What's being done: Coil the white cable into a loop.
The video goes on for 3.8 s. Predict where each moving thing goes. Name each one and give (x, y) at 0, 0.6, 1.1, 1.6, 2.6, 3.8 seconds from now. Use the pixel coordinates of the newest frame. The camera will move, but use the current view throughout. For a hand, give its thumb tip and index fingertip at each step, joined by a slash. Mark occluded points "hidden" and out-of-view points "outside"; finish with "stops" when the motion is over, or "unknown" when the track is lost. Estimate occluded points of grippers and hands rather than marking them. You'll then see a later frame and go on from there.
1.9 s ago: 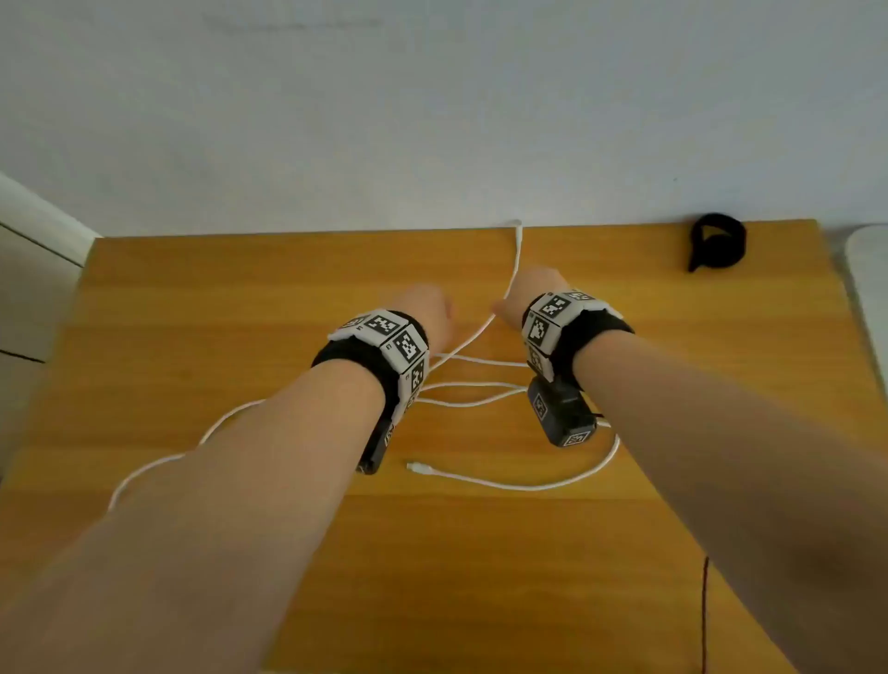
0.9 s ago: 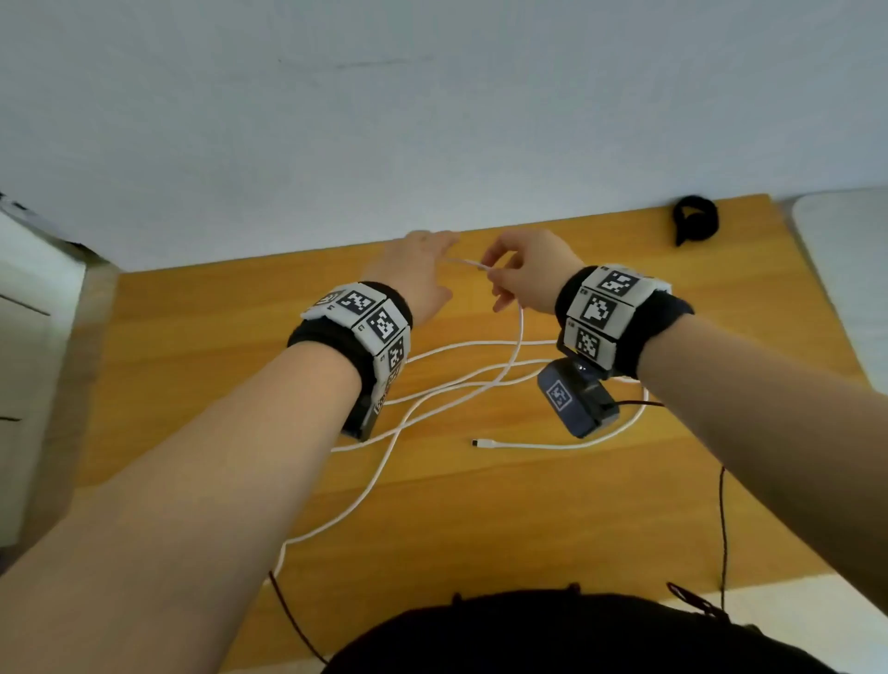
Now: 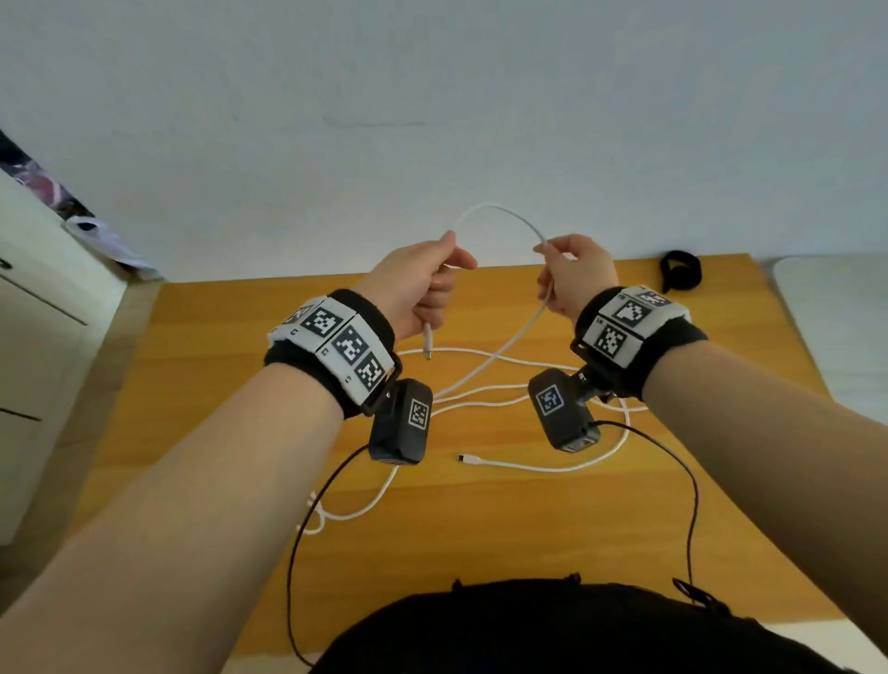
white cable: (493, 359) (506, 346) (496, 353) (499, 382) (498, 375) (488, 352)
left hand: (450, 235)/(471, 266) (483, 179)/(505, 175) (485, 226)/(484, 193) (500, 256)/(507, 216) (493, 290)/(517, 326) (448, 213)/(485, 213)
right hand: (548, 248)/(536, 250) (485, 365)/(485, 364) (526, 343)/(493, 338) (502, 337)/(492, 320) (520, 275)/(516, 273) (514, 365)/(517, 382)

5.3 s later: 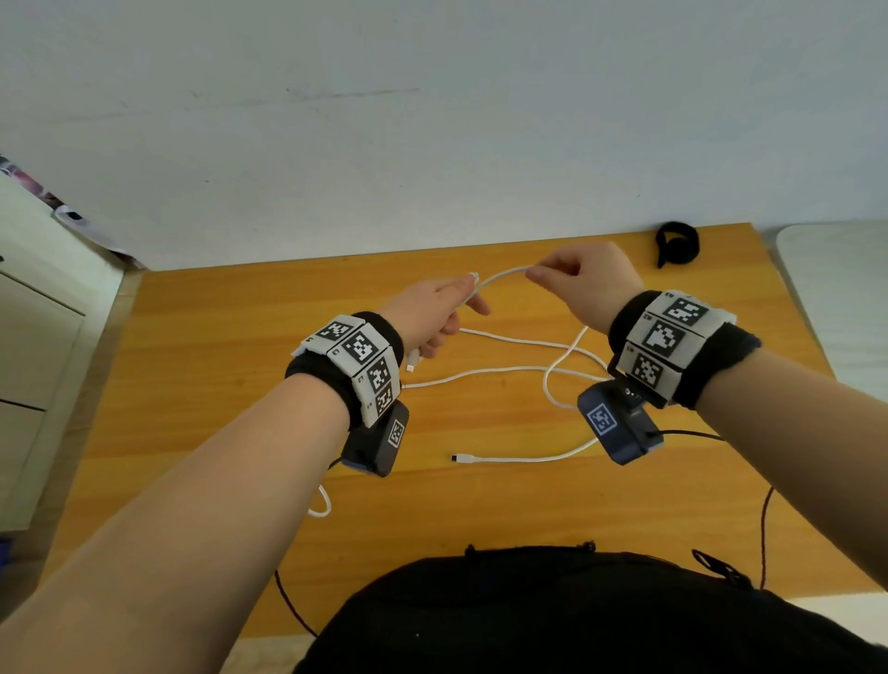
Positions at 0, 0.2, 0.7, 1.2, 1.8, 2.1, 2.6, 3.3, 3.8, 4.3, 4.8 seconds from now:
white cable: (497, 339) (487, 333) (494, 329) (493, 317) (475, 292) (462, 306) (459, 325) (495, 332) (494, 325) (503, 336) (497, 296)
left hand: (474, 272)/(488, 313) (492, 274)/(497, 313) (442, 212)/(480, 236) (437, 206)/(467, 204) (387, 188)/(426, 182) (422, 189)/(433, 192) (480, 235)/(475, 204) (486, 258)/(491, 254) (515, 269)/(506, 309) (490, 242)/(488, 273) (442, 197)/(451, 231)
right hand: (527, 262)/(531, 273) (524, 249)/(524, 254) (518, 284)/(510, 314) (527, 307)/(516, 318) (506, 382)/(507, 374) (503, 353)/(495, 363) (502, 329)/(486, 329) (529, 288)/(527, 296) (519, 246)/(516, 250) (522, 239)/(507, 265) (517, 318)/(511, 320)

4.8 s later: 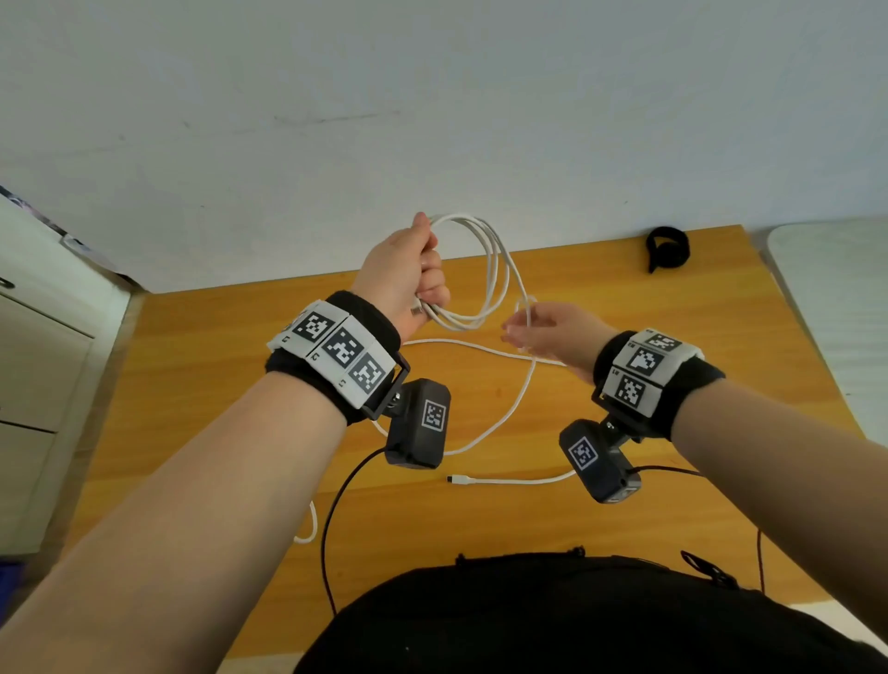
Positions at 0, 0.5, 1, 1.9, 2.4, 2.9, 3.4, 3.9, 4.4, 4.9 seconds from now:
white cable: (483, 308) (483, 300) (465, 289) (448, 290) (455, 295) (493, 318) (493, 315) (490, 301) (510, 307) (465, 287)
left hand: (424, 215)/(433, 247) (414, 208)/(433, 237) (394, 207)/(418, 227) (472, 257)/(472, 273) (477, 273)/(470, 289) (508, 312)/(485, 335) (458, 226)/(467, 266) (456, 219)/(480, 234) (467, 215)/(488, 242) (423, 203)/(443, 202)
right hand: (504, 329)/(500, 331) (528, 313)/(513, 329) (506, 366)/(509, 379) (483, 347)/(472, 341) (492, 344)/(499, 314) (560, 262)/(548, 255) (566, 284)/(549, 284) (530, 324)/(522, 329) (552, 313)/(552, 328) (505, 379)/(502, 367)

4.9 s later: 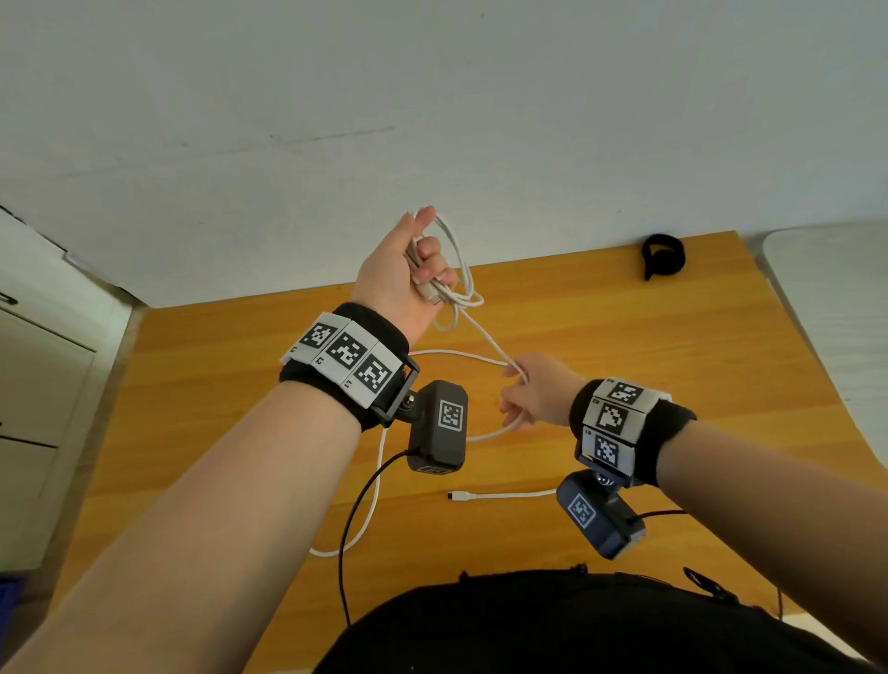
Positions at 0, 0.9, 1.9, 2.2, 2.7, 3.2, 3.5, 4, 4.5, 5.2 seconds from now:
white cable: (461, 299) (439, 285) (445, 297) (446, 303) (495, 339) (508, 340) (509, 334) (477, 318) (481, 289) (463, 277)
left hand: (417, 217)/(437, 216) (478, 269)/(474, 232) (487, 289)/(489, 281) (468, 279)/(474, 288) (497, 283)/(493, 303) (488, 273)/(487, 300) (495, 267)/(500, 288) (426, 247)/(440, 273) (419, 220)/(440, 243) (410, 211)/(438, 235)
right hand: (502, 389)/(500, 377) (487, 338)/(470, 333) (488, 320)/(492, 322) (510, 321)/(523, 322) (528, 317)/(488, 284) (512, 281)/(521, 282) (515, 274)/(526, 278) (535, 303)/(536, 315) (502, 348)/(503, 358) (500, 344)/(501, 364)

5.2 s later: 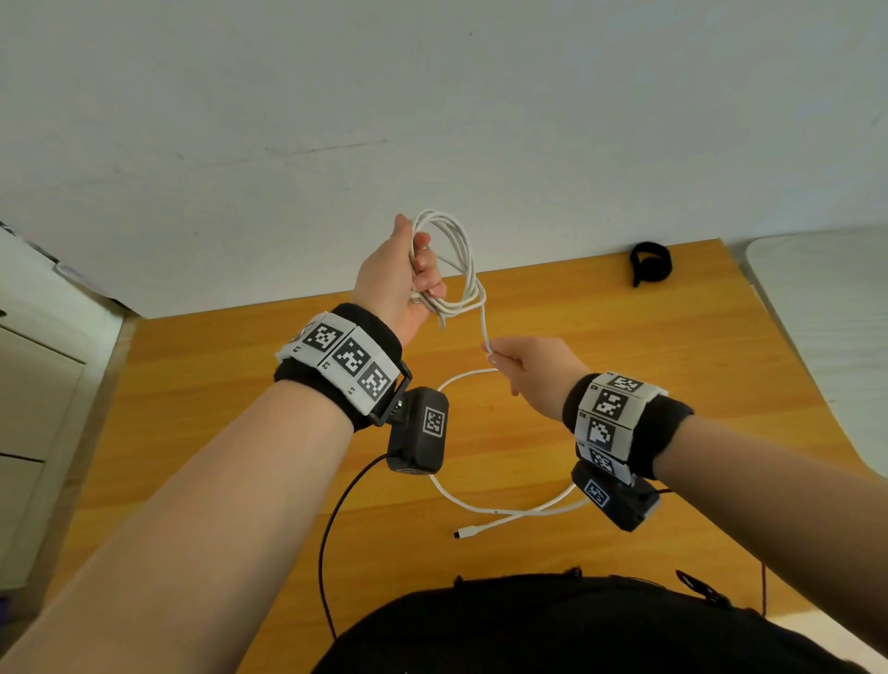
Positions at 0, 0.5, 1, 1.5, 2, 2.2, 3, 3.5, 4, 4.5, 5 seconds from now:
white cable: (455, 285) (450, 285) (448, 264) (461, 304) (486, 347) (493, 343) (517, 340) (519, 339) (508, 328) (499, 311) (482, 303)
left hand: (403, 221)/(430, 243) (437, 236)/(456, 249) (459, 245)/(466, 260) (484, 288)/(481, 299) (487, 283)/(497, 321) (490, 267)/(501, 307) (496, 287)/(493, 308) (520, 293)/(509, 328) (486, 260)/(483, 294) (457, 249)/(470, 275) (443, 244)/(442, 272)
right hand: (492, 350)/(494, 369) (471, 356)/(468, 348) (467, 353)/(459, 346) (485, 330)/(497, 305) (506, 305)/(494, 278) (500, 303)/(492, 301) (511, 284)/(506, 301) (515, 250)/(519, 285) (517, 235)/(530, 284) (523, 255)/(508, 285) (533, 299)/(526, 313)

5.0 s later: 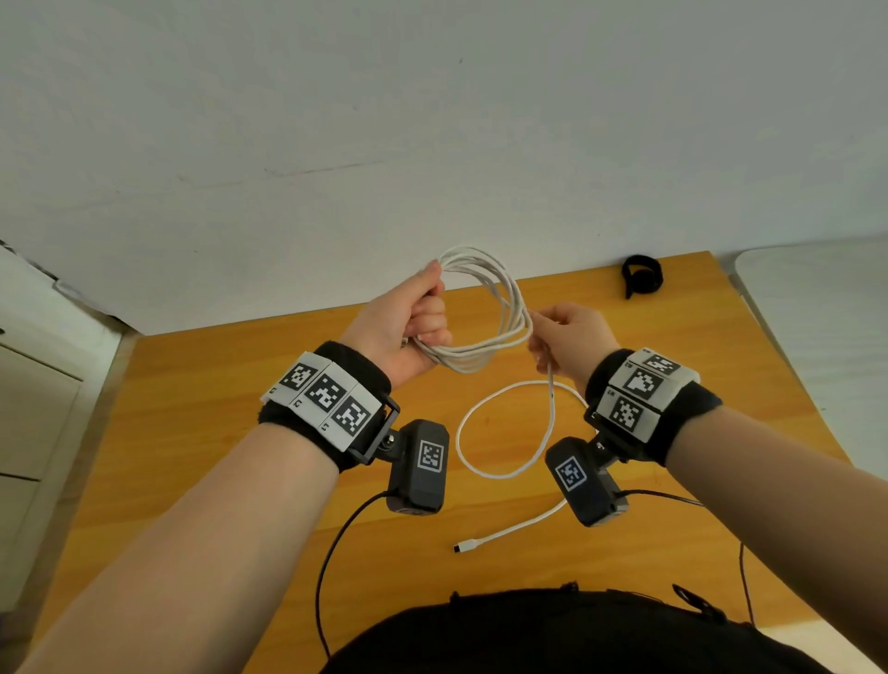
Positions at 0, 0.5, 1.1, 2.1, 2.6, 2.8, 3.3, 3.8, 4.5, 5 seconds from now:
white cable: (476, 317) (436, 276) (427, 276) (440, 302) (456, 335) (468, 343) (481, 341) (468, 290) (453, 268) (440, 282)
left hand: (437, 260)/(436, 287) (375, 227)/(406, 244) (439, 263)/(447, 278) (455, 298)/(451, 326) (494, 321)/(465, 330) (488, 313)/(471, 336) (467, 271)/(471, 321) (404, 226)/(431, 267) (382, 219)/(420, 246) (433, 248)/(452, 261)
right hand: (525, 312)/(519, 326) (490, 404)/(483, 402) (488, 365)/(456, 347) (491, 339)/(513, 335) (511, 305)/(530, 309) (510, 292)/(527, 294) (525, 296)/(511, 287) (536, 348)/(526, 343) (521, 366)/(504, 367) (507, 358)/(482, 353)

